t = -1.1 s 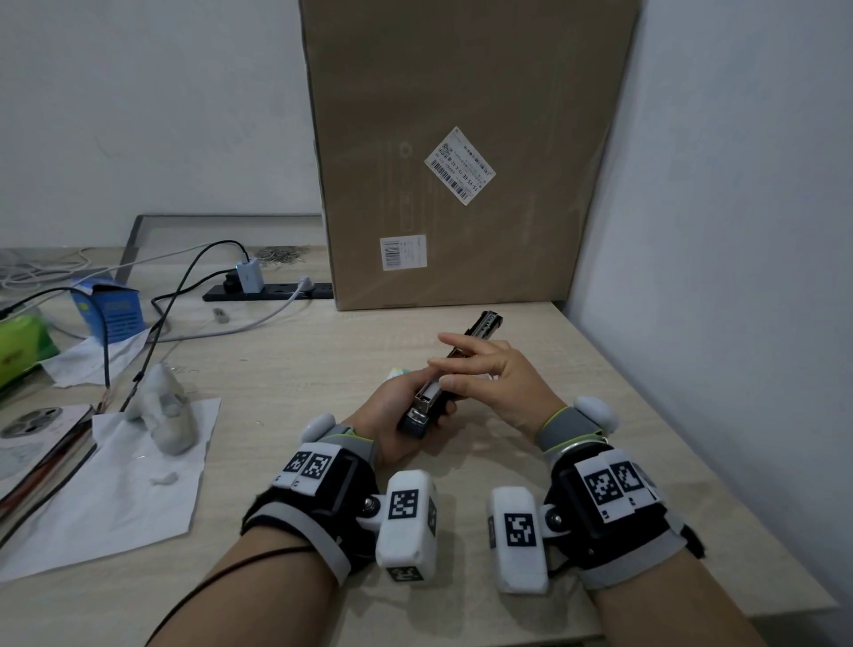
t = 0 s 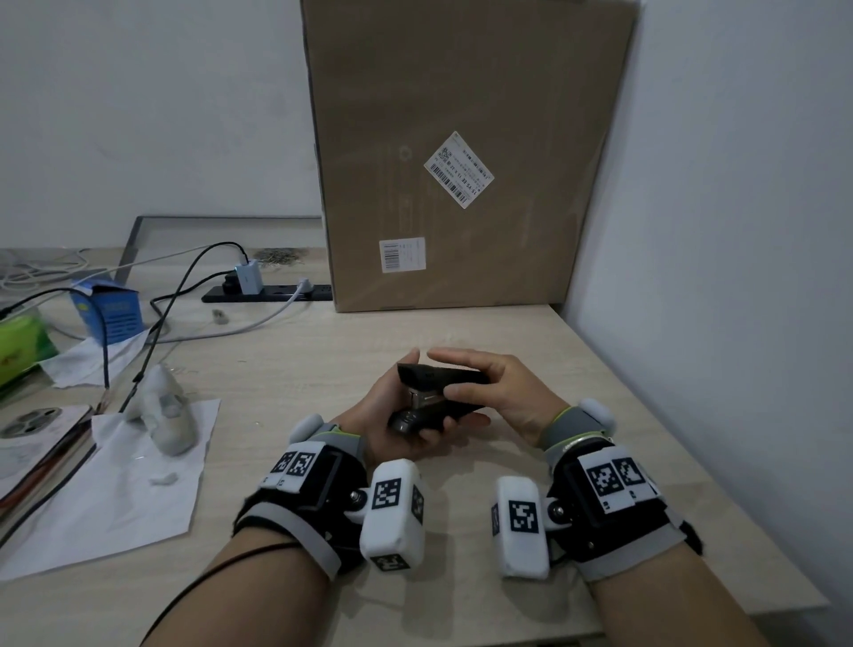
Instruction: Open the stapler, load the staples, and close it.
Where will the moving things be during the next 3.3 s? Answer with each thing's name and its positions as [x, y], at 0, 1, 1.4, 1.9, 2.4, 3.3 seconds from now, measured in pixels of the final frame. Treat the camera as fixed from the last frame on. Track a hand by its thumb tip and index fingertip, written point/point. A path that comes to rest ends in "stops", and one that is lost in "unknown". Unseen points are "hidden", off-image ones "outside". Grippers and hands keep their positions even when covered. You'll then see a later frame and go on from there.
black stapler: [440, 398] [434, 376] [448, 350] [558, 357] [545, 354] [560, 366]
small staple box: [398, 380] [398, 380] [398, 380] [398, 380] [400, 379] [433, 383]
left hand: [423, 348]/[472, 393] [414, 342]/[426, 369] [408, 323]/[427, 351] [384, 365]/[386, 353] [402, 376]/[400, 367] [438, 396]/[427, 364]
right hand: [446, 390]/[431, 357] [441, 371]/[439, 360] [463, 357]/[464, 342] [563, 362]/[569, 367] [528, 356]/[523, 335] [493, 385]/[476, 375]

